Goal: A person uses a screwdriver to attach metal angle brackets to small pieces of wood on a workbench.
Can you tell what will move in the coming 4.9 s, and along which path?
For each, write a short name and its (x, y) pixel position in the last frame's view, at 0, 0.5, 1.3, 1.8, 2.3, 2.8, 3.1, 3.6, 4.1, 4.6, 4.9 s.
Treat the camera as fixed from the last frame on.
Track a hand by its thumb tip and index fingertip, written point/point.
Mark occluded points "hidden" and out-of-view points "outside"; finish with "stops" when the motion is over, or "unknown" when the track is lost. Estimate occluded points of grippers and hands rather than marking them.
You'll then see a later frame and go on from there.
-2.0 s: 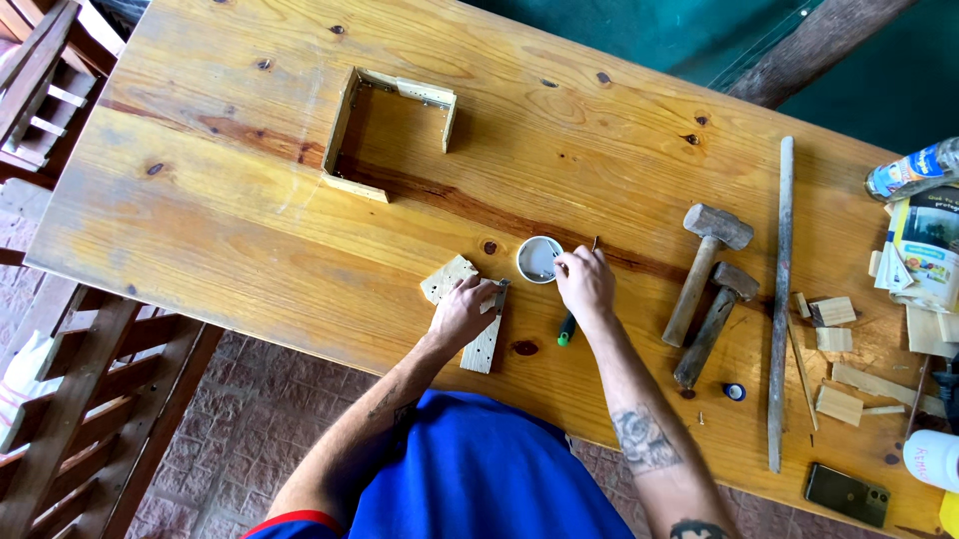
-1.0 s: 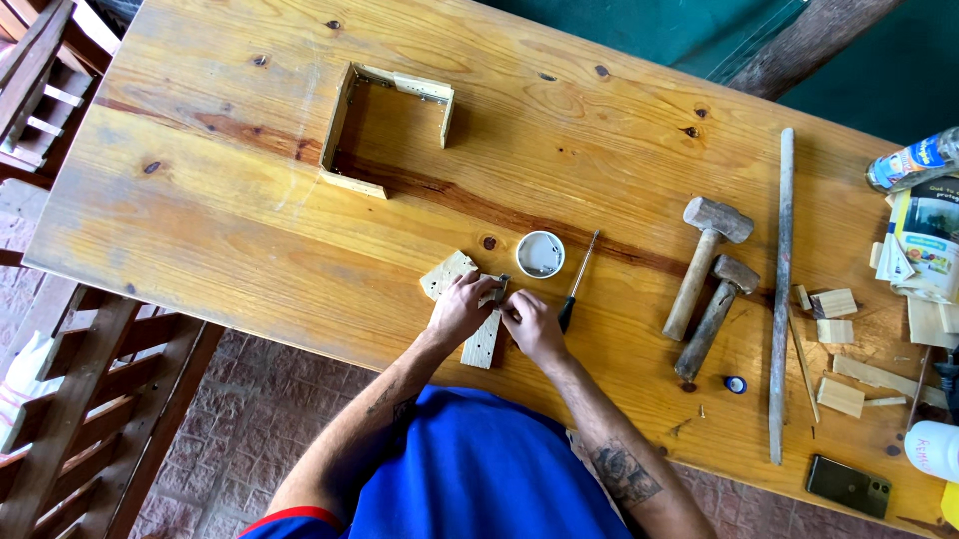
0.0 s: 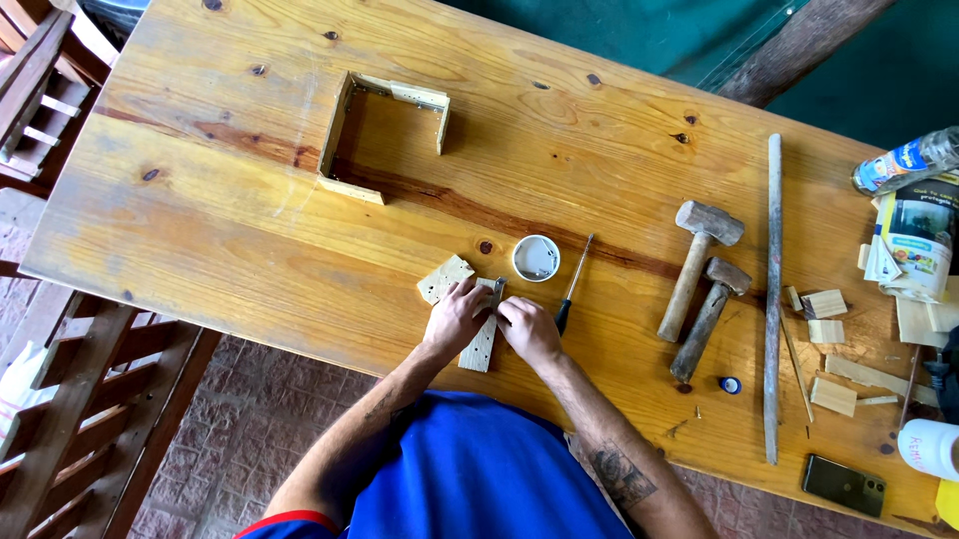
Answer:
screwdriver with black and green handle: (572, 290) (572, 290) (629, 277) (548, 288) (522, 283) (514, 280) (496, 268) hidden hidden hidden (510, 283)
right hand: (499, 315)/(502, 320) (532, 309)/(537, 301) (631, 307)/(645, 296) (580, 312)/(589, 282) (553, 313)/(555, 290) (546, 312)/(554, 290) (516, 318)/(522, 291) (512, 315)/(504, 276) (513, 316)/(503, 279) (517, 314)/(511, 282) (518, 310)/(529, 289)

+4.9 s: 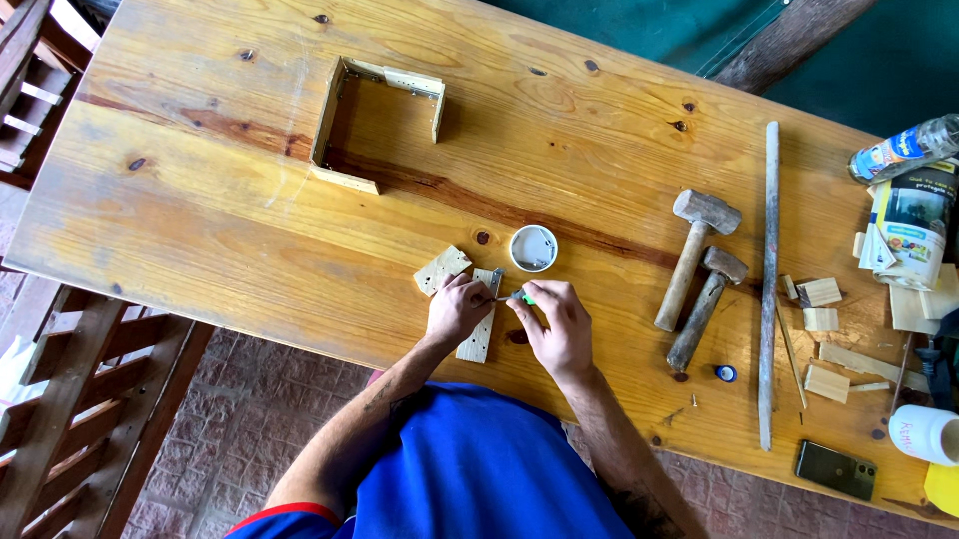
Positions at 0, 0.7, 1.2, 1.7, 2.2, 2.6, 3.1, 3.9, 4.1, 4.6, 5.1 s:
screwdriver with black and green handle: (515, 298) (506, 298) (500, 298) (497, 302) (490, 296) (482, 296) (489, 290) (491, 290) (495, 287) (492, 289) (523, 287)
right hand: (514, 303)/(525, 283) (511, 305)/(512, 299) (501, 307)/(501, 299) (492, 313)/(495, 304) (493, 299)/(488, 298) (483, 302)/(479, 300) (497, 292)/(486, 276) (499, 296)/(492, 284) (500, 295)/(491, 264) (486, 300)/(483, 281) (510, 279)/(540, 282)

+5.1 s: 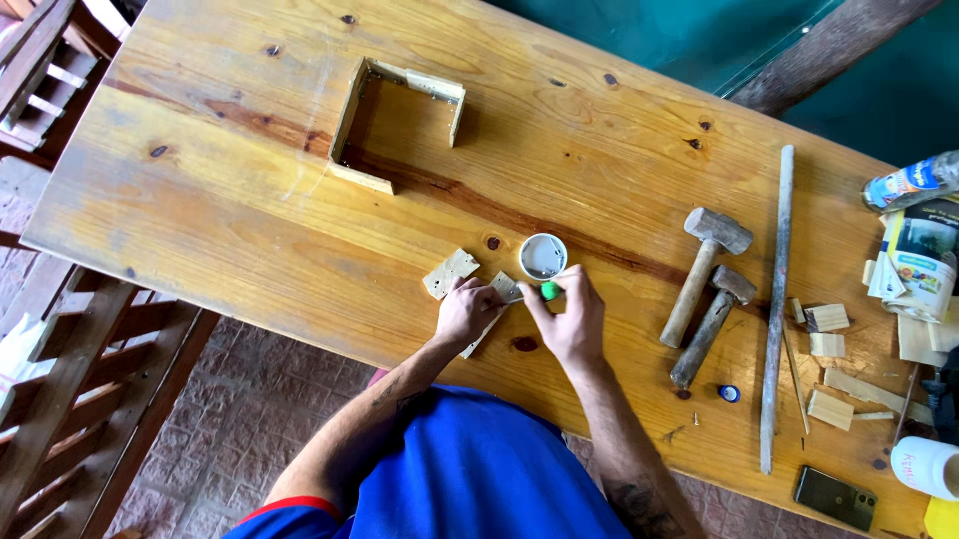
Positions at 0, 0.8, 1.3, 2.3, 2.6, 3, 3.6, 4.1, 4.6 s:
screwdriver with black and green handle: (536, 293) (618, 327) (594, 302) (577, 286) stops
longer wooden slat with holes: (489, 316) (459, 309) (445, 316) (423, 230) (473, 234) (486, 240) (477, 245) (486, 261) (498, 254)
shorter wooden slat with holes: (451, 273) (451, 273) (451, 273) (468, 289) (470, 282) (471, 293) stops
small metal angle bracket: (512, 293) (476, 305) (479, 310) (434, 255) (459, 262) (459, 271) (457, 254) (466, 272) (475, 266)
left hand: (500, 311)/(497, 306) (456, 329)/(442, 304) (439, 337)/(435, 315) (419, 235)/(423, 223) (475, 238)/(481, 231) (489, 249)/(488, 243) (473, 262)/(485, 226) (457, 300)/(461, 267) (463, 285)/(472, 260)
right hand: (523, 284)/(552, 289) (605, 347)/(629, 345) (587, 302)/(594, 298) (463, 319)/(471, 293) (463, 305)/(473, 280) (478, 280)/(483, 273) (473, 286)/(483, 290) (468, 290)/(470, 278) (472, 284)/(479, 270)

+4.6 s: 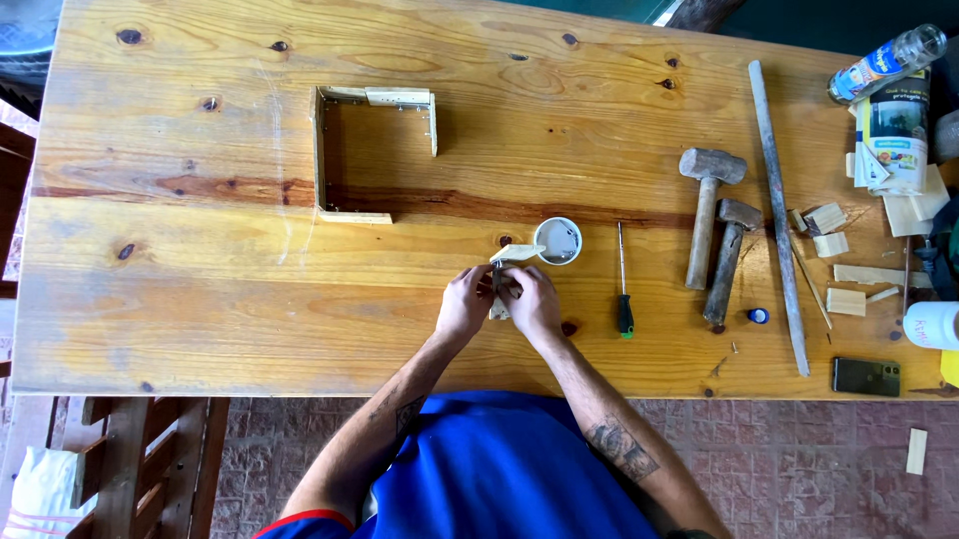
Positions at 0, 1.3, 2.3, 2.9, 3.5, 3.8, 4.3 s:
shorter wooden slat with holes: (501, 298) (511, 298) (525, 295) stops
small metal angle bracket: (498, 271) (506, 272) (520, 279) stops
left hand: (491, 293)/(493, 266) (504, 294)/(502, 270) (516, 299)/(516, 278) stops
right hand: (500, 289)/(503, 274) (512, 293)/(511, 272) (574, 249)/(571, 244) (566, 250)/(569, 246) (523, 282)/(521, 272) stops

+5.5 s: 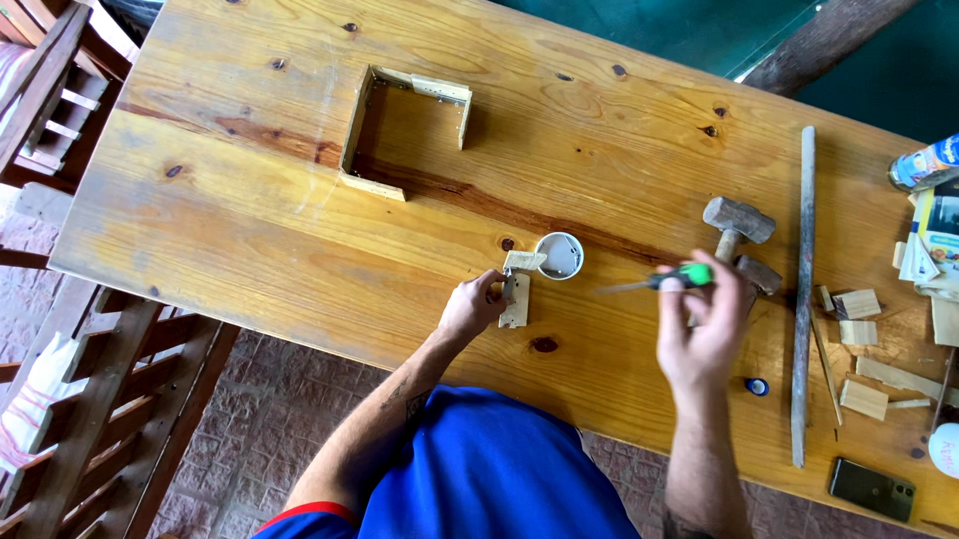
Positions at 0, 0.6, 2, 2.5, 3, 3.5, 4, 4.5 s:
screwdriver with black and green handle: (656, 280) (536, 278) (550, 275) (523, 291) (527, 284) (524, 285) (523, 285) (559, 266)
left hand: (503, 302)/(505, 280) (504, 301)/(507, 279) (505, 302)/(507, 281) (506, 303)/(508, 281) (505, 303)/(506, 282) (505, 302)/(505, 281) (509, 282)/(504, 281) (507, 288)/(503, 282)
right hand: (670, 284)/(697, 251) (560, 287)/(553, 260) (559, 283)/(556, 261) (516, 292)/(517, 279) (513, 280)/(520, 281) (509, 280)/(514, 282) (510, 278)/(519, 286) (558, 267)/(564, 256)

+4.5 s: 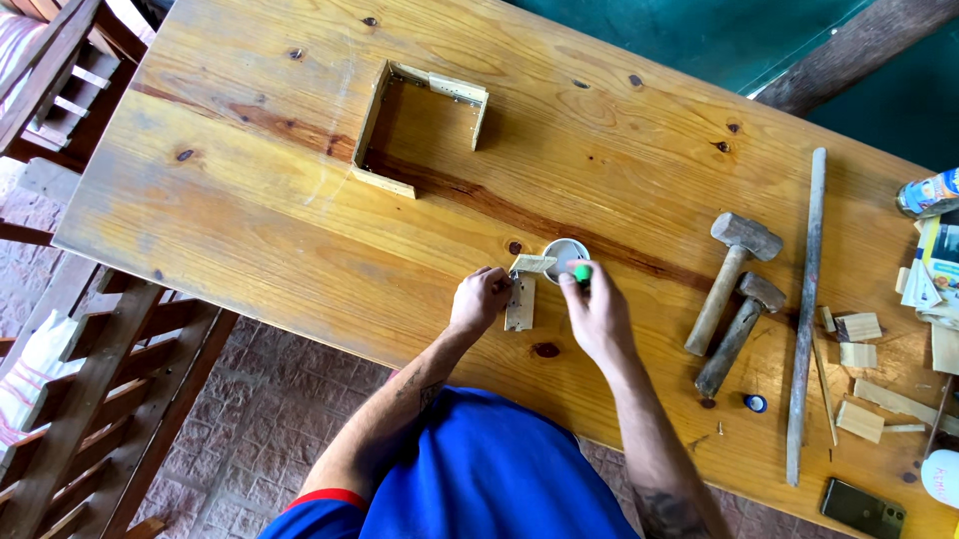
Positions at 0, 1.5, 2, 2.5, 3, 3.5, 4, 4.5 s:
screwdriver with black and green handle: (575, 274) (546, 286) (540, 279) (538, 279) (536, 276) (538, 278) (537, 282) (527, 282)
right hand: (567, 273)/(573, 263) (553, 291)/(547, 286) (531, 281)/(538, 259) (536, 283)/(536, 256) (539, 279)/(542, 260) (543, 279)/(544, 273) (533, 288)/(545, 279) (527, 291)/(525, 280)

